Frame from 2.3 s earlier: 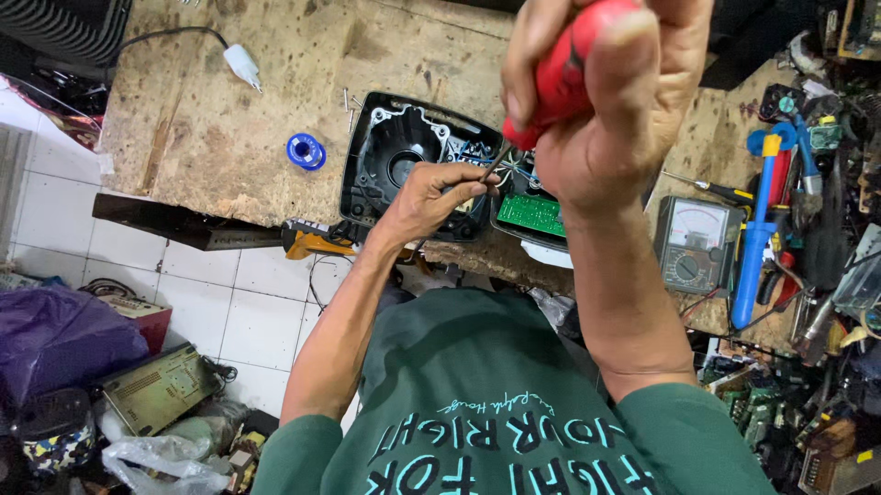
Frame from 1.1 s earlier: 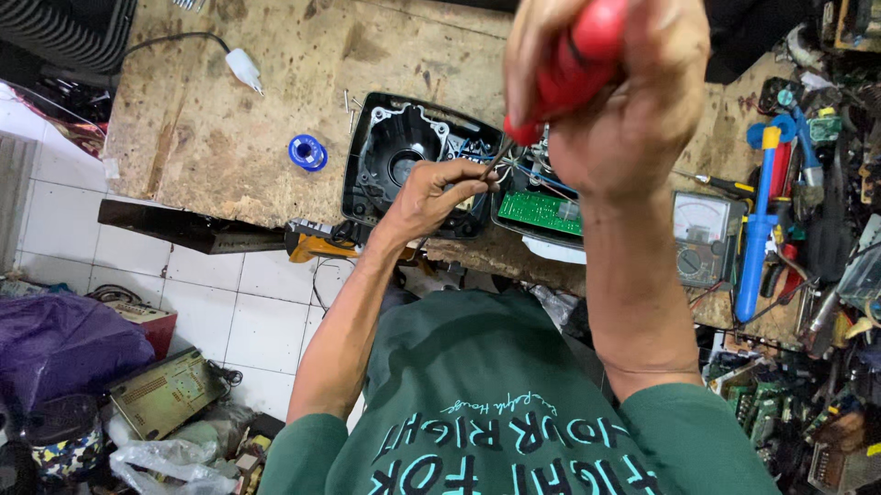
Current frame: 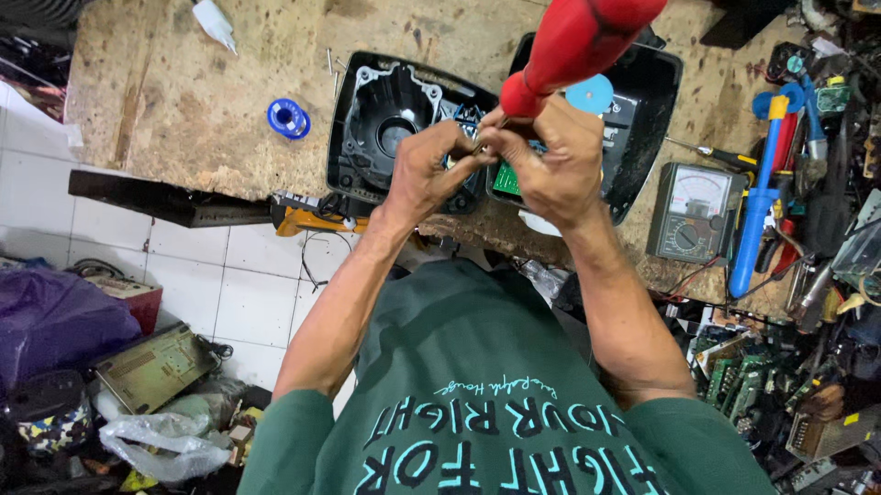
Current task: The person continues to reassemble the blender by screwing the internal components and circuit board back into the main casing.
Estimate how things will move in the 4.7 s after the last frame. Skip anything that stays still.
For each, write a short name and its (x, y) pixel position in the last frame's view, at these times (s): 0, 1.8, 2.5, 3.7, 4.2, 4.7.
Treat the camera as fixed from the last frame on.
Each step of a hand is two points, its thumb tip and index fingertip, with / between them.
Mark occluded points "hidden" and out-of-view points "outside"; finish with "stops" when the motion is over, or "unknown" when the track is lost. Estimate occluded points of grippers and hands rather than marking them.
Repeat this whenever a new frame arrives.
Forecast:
long red-handled screwdriver: (540, 76) (550, 97) (547, 89) (543, 87) (534, 94) (525, 101)
left hand: (492, 162)/(477, 157) (488, 167)/(483, 159) (483, 164)/(489, 152) (474, 156)/(492, 140) (481, 160)/(485, 154) (487, 166)/(487, 155)
right hand: (481, 133)/(487, 125) outside/(571, 39) outside (719, 1)/(544, 38) unknown

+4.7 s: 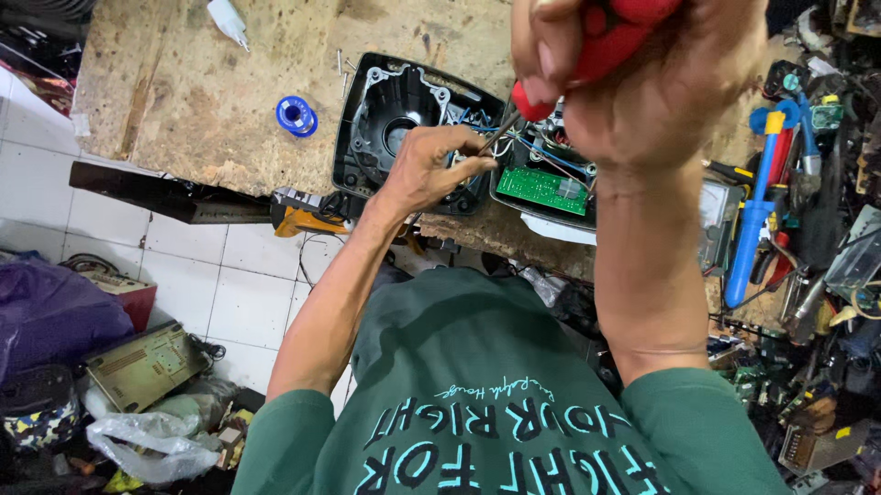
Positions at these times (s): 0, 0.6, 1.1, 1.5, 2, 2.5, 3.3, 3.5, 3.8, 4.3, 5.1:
long red-handled screwdriver: (542, 88) (542, 74) (544, 79) (584, 64) (759, 51) (835, 50) (796, 40) (757, 32) (684, 24) (640, 47) (612, 40)
left hand: (493, 163)/(493, 152) (496, 159)/(475, 153) (490, 163)/(489, 127) (456, 119)/(468, 84) (449, 133)/(468, 90) (491, 116)/(490, 105) (418, 21)/(436, 10) (413, 5)/outside (476, 72)/(491, 63) (477, 95)/(497, 92) (495, 120)/(506, 107)
right hand: outside/(597, 30) (487, 114)/(501, 107) (483, 124)/(489, 109) (508, 116)/(505, 99) (651, 68)/(657, 58) (796, 45)/(799, 34) (656, 44)/(662, 33) (623, 37)/(628, 24) (572, 46)/(571, 38) (547, 69)/(546, 64) (527, 69)/(533, 66)

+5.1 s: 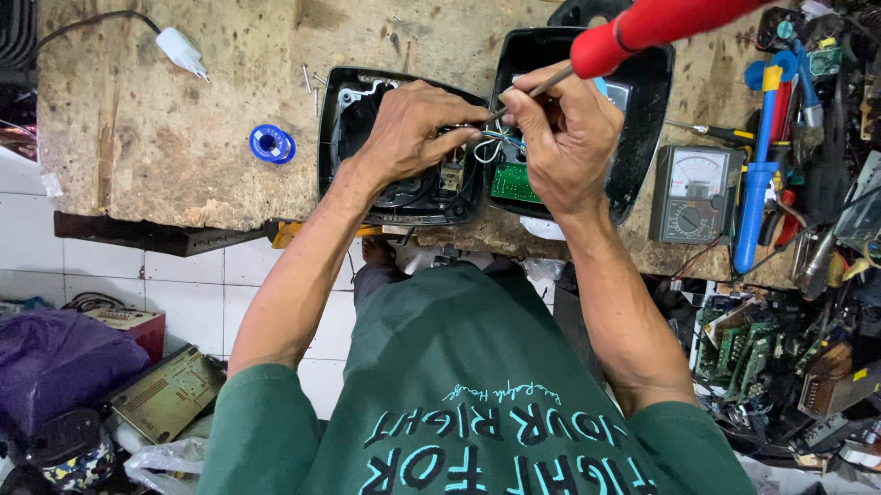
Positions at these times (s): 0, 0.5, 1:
long red-handled screwdriver: (600, 49) (567, 38) (523, 49)
left hand: (482, 134)/(491, 116) (481, 126)/(481, 122) (477, 128)/(473, 128)
right hand: (511, 89)/(517, 85) (636, 77)/(619, 43) outside

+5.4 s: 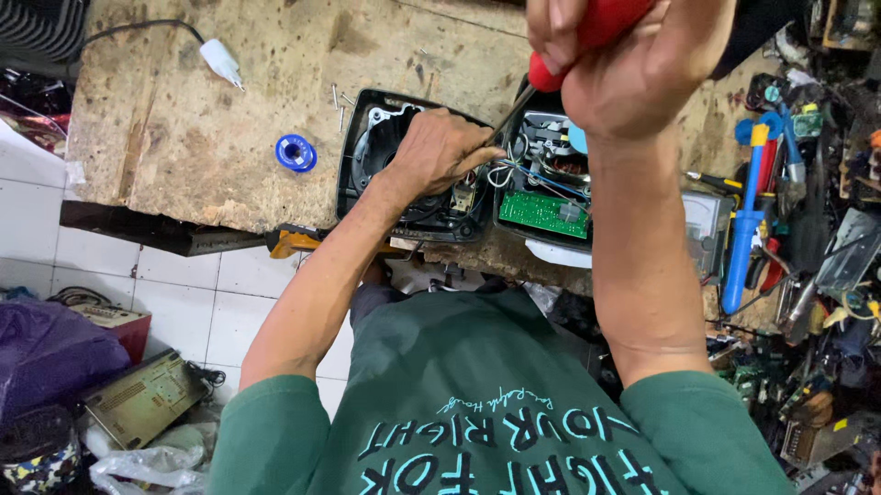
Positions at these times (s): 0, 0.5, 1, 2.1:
long red-handled screwdriver: (553, 63) (560, 65) (569, 67) (617, 67)

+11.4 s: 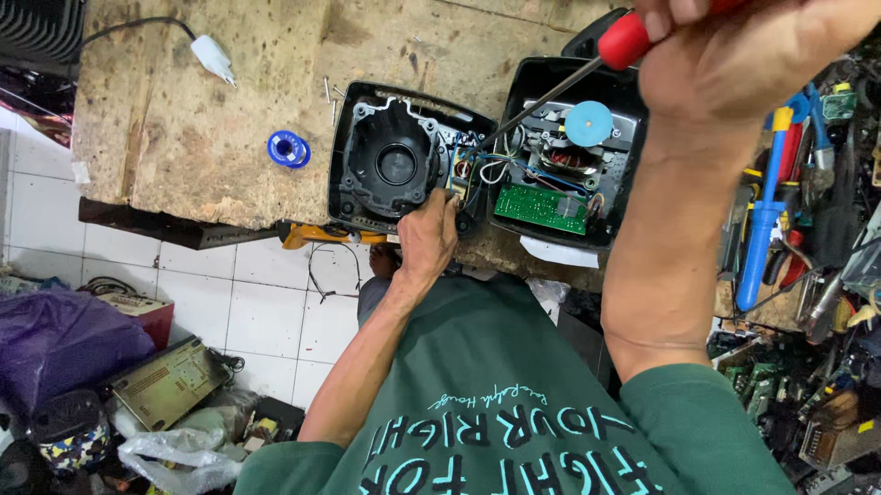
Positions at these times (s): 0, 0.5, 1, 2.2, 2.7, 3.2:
long red-handled screwdriver: hidden hidden (642, 67) hidden hidden (652, 44)

